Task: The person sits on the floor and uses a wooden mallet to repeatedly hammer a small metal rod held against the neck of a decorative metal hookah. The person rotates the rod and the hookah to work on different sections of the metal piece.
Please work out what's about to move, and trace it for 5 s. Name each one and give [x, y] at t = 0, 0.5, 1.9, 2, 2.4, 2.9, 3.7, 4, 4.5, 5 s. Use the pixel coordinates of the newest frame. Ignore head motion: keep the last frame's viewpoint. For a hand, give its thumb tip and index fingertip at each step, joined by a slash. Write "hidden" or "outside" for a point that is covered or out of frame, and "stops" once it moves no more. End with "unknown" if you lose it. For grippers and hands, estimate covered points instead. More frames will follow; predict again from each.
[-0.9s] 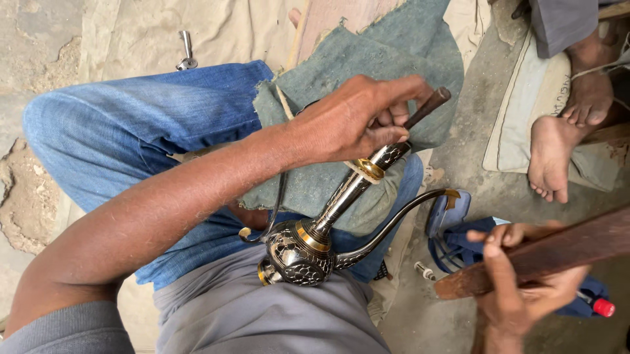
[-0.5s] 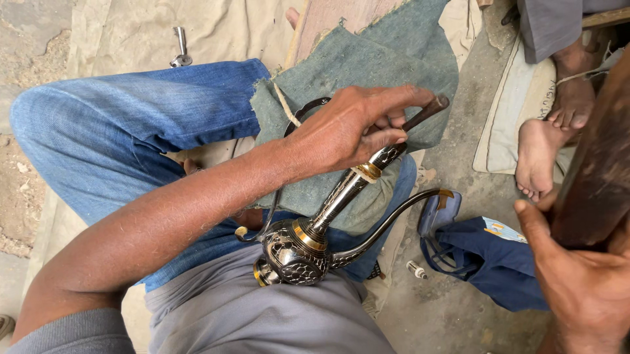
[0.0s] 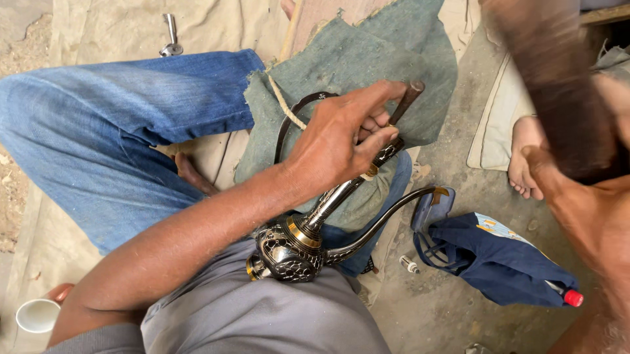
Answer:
dark wooden mallet stick: [556, 88] [574, 95] [540, 209] [539, 222] [599, 179] [584, 67] [513, 109] [576, 244] [556, 244] [533, 283]
small metal chisel rod: [405, 104] [405, 110] [421, 124] [416, 111] [414, 115] [392, 100] [380, 108] [422, 142] [429, 167] [422, 179]
left hand: [400, 131]/[414, 81] [405, 133]/[417, 83] [421, 146]/[458, 109] [417, 140]/[451, 93] [415, 138]/[458, 86] [402, 126]/[403, 79] [403, 124]/[399, 76] [417, 156]/[461, 120] [406, 170]/[459, 169] [402, 172]/[422, 179]
right hand: [515, 166]/[549, 134] [517, 173]/[547, 145] [463, 229]/[483, 222] [480, 229]/[513, 216] [535, 208]/[564, 213] [465, 181]/[460, 168] [497, 234]/[471, 245] [529, 226]/[545, 204] [457, 253]/[486, 251] [455, 249]/[469, 257]

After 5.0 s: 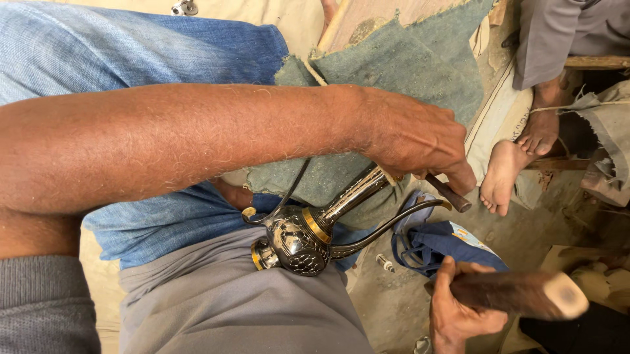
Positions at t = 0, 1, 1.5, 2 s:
dark wooden mallet stick: [514, 293] [567, 181] [613, 183] [562, 172]
small metal chisel rod: [447, 193] [449, 125] [452, 142] [447, 122]
left hand: [428, 183]/[447, 192] [442, 147]/[475, 104] [444, 162]/[484, 129] [441, 147]/[475, 105]
right hand: [448, 256]/[460, 265] [498, 231]/[544, 205] [554, 232]/[572, 220] [543, 225]/[579, 205]

